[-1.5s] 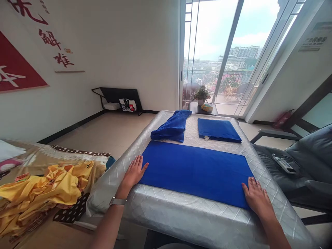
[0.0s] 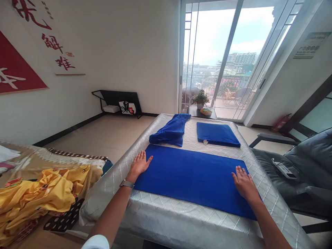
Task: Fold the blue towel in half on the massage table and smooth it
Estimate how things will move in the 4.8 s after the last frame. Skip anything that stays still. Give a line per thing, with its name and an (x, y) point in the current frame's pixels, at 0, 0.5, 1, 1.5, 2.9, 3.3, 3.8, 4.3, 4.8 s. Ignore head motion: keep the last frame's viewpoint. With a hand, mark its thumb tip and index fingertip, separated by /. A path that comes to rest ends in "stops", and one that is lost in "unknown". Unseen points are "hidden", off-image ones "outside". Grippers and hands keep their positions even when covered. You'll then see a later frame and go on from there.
left hand: (153, 156)/(146, 151) (197, 160)/(194, 153) (191, 157)/(188, 149) (158, 148)/(154, 144) (189, 156)/(187, 150) (196, 158)/(194, 152) (177, 154)/(175, 148) (154, 149)/(151, 144) (153, 146)/(150, 142)
right hand: (233, 174)/(236, 167) (193, 159)/(195, 152) (194, 158)/(196, 152) (236, 165)/(239, 160) (201, 158)/(201, 152) (193, 159)/(193, 152) (213, 161)/(215, 155) (237, 166)/(241, 161) (238, 165)/(240, 159)

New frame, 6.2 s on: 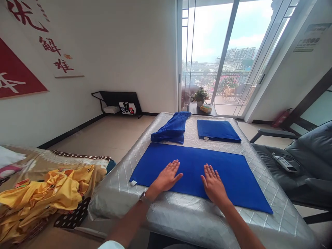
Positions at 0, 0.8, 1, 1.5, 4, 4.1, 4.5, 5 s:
blue towel with white tag: (196, 173) (196, 173) (196, 173) (196, 173) (213, 177) (210, 178) (192, 175) (177, 177)
left hand: (181, 176)/(180, 164) (149, 171)/(143, 163) (148, 172)/(143, 163) (168, 175)/(163, 164) (294, 216)/(288, 212) (269, 204)/(266, 200) (188, 186)/(185, 183) (145, 185)/(146, 184)
right hand: (203, 178)/(204, 167) (247, 193)/(253, 185) (246, 193)/(251, 184) (248, 173)/(248, 166) unknown

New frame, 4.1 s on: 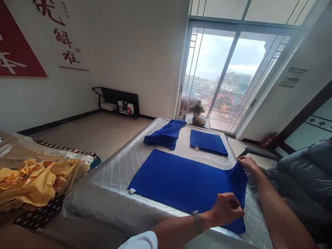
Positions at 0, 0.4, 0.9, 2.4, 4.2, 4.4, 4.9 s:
blue towel with white tag: (193, 184) (179, 179) (165, 181) (167, 180) (219, 175) (204, 183) (182, 179)
left hand: (243, 214)/(240, 210) (171, 189)/(169, 186) (130, 185)/(131, 183) (133, 184)/(135, 182) (170, 161)/(176, 154) (163, 162)/(168, 158) (149, 183)/(150, 184)

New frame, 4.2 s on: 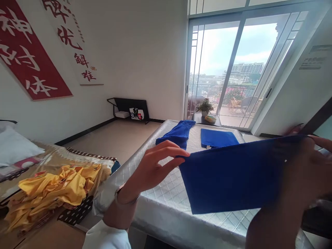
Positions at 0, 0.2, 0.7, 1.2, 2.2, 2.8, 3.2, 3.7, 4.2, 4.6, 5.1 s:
blue towel with white tag: (236, 174) (220, 183) (196, 178) (196, 181) (203, 181) (201, 152) (198, 172) (197, 175) stops
left hand: (183, 161)/(188, 154) (176, 163)/(181, 159) (164, 184)/(165, 184) (162, 189)/(166, 185) (161, 163)/(163, 161) (166, 153)/(166, 149) (168, 180)/(168, 181) (166, 186)/(167, 186) (165, 187)/(166, 188) (204, 189)/(203, 183) (192, 190)/(190, 176)
right hand: (286, 139)/(292, 126) (222, 126)/(222, 124) (209, 209)/(209, 213) (221, 220)/(219, 223) (258, 195)/(254, 186) (247, 176)/(244, 169) (228, 205)/(224, 202) (228, 212)/(226, 210) (212, 195)/(216, 185) (214, 197)/(219, 187) (214, 197)/(219, 186)

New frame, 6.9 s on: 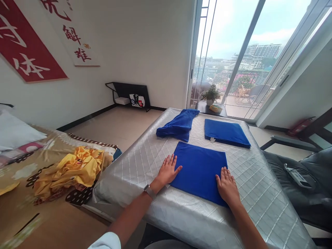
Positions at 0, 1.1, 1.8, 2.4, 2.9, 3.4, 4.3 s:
left hand: (182, 167)/(178, 156) (212, 167)/(207, 157) (184, 160)/(176, 151) (221, 162)/(218, 154) (189, 149)/(185, 142) (189, 147)/(183, 141) (193, 150)/(190, 144)
right hand: (217, 177)/(222, 169) (217, 166)/(221, 160) (217, 158)/(220, 152) (218, 159)/(219, 153) unknown

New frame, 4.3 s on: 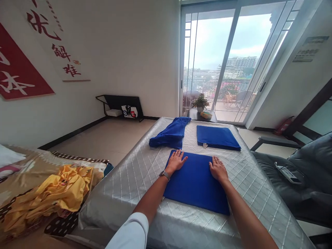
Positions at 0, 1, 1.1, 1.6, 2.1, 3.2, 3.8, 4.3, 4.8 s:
left hand: (187, 157)/(183, 152) (199, 158)/(193, 151) (213, 164)/(208, 157) (201, 161)/(197, 154) (183, 157)/(178, 151) (207, 164)/(203, 156) (185, 157)/(180, 150) (184, 157)/(179, 150) (220, 173)/(216, 164)

